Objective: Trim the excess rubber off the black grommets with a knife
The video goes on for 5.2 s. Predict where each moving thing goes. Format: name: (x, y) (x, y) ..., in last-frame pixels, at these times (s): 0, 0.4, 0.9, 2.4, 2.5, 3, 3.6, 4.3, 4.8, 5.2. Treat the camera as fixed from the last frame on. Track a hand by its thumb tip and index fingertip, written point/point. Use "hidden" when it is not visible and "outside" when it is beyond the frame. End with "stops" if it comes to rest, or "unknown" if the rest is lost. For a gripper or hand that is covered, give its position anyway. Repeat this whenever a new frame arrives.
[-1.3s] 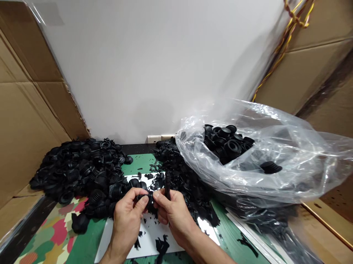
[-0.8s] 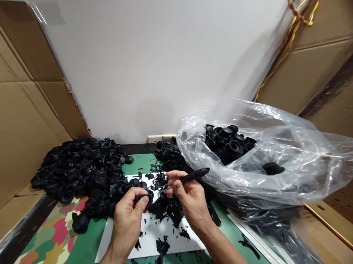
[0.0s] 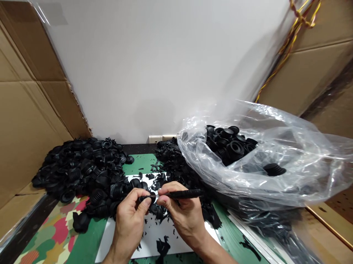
black-handled trimming knife: (179, 194) (187, 187) (181, 192) (179, 209) (179, 204) (186, 180) (180, 190) (178, 183) (186, 186) (185, 186)
right hand: (160, 196)/(158, 196) (170, 186)/(167, 191) (164, 193)/(161, 194) (161, 204)/(157, 207) (162, 200)/(160, 204) (176, 177)/(174, 186) (167, 191)/(165, 195) (170, 181)/(167, 190) (181, 176)/(174, 185) (170, 189)/(165, 184)

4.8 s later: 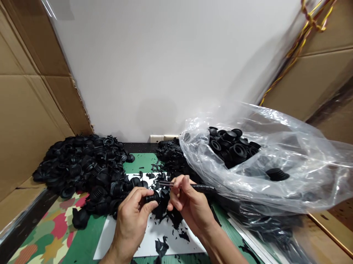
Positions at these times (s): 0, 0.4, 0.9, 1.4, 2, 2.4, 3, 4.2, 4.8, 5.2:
black-handled trimming knife: (188, 186) (187, 187) (182, 189) (180, 190) (189, 184) (182, 189) (189, 190) (193, 188) (185, 186) (182, 191)
right hand: (183, 176)/(175, 185) (171, 188)/(166, 183) (163, 194)/(163, 195) (162, 194)/(162, 198) (171, 184)/(169, 191) (164, 193)/(162, 195) (169, 191)/(168, 196) (174, 186)/(171, 192) (168, 188)/(166, 192) (165, 192)/(163, 197)

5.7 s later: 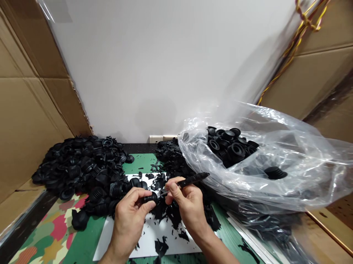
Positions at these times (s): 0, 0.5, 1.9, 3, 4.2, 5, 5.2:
black-handled trimming knife: (185, 183) (167, 189) (165, 191) (166, 193) (167, 193) (169, 189) (169, 189)
left hand: (152, 200)/(152, 196) (151, 197)/(149, 192) (153, 197)/(150, 191) (148, 196)/(153, 196) (144, 197)/(149, 203) (151, 198)/(154, 193) (151, 197)/(154, 195)
right hand: (170, 181)/(167, 188) (155, 192)/(159, 200) (152, 197)/(156, 201) (152, 197)/(158, 202) (155, 197)/(159, 202) (156, 194)/(160, 199) (157, 194)/(161, 198)

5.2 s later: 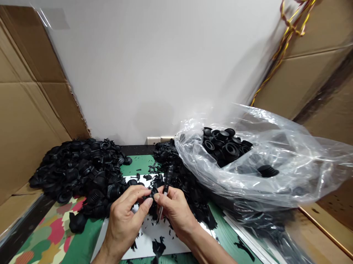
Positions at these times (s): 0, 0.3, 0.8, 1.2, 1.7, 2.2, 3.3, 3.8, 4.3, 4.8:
black-handled trimming knife: (166, 190) (164, 192) (161, 195) (166, 191) stops
left hand: (148, 199)/(151, 196) (146, 197)/(150, 198) (144, 201)/(150, 211) (138, 195)/(141, 202) (150, 199)/(152, 194) (147, 196)/(150, 193) (149, 200)/(151, 185) stops
right hand: (153, 196)/(158, 199) (152, 197)/(155, 200) (153, 202)/(154, 208) (151, 195)/(157, 200) (152, 194)/(157, 200) (153, 195)/(158, 198) (156, 191)/(158, 198) (152, 195)/(153, 198) stops

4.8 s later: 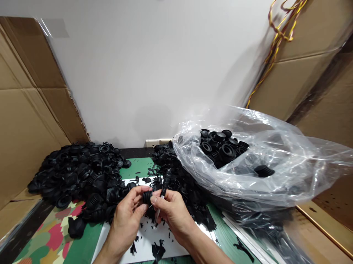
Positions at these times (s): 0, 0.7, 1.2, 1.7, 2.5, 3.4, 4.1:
left hand: (147, 205)/(150, 190) (146, 204)/(148, 190) (151, 202)/(150, 192) (145, 198)/(146, 197) (141, 198)/(143, 206) (139, 201)/(143, 208) (148, 202)/(147, 190)

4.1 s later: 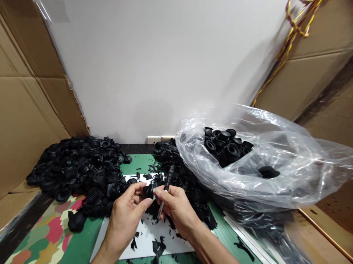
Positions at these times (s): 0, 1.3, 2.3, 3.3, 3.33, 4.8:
black-handled trimming knife: (165, 192) (167, 190) (177, 193) (180, 189) (180, 190) (177, 194)
black ribbed rubber grommet: (148, 191) (150, 197) (147, 198) (150, 199) (150, 199) (149, 204)
left hand: (149, 198)/(148, 186) (152, 199)/(151, 189) (148, 200)/(149, 197) (151, 203)/(153, 198) (151, 203)/(153, 198) (151, 205)/(156, 203)
right hand: (154, 190)/(156, 197) (155, 189)/(161, 200) (157, 196)/(157, 195) (165, 192)/(163, 194) (163, 193)/(161, 195) (161, 197)/(159, 200)

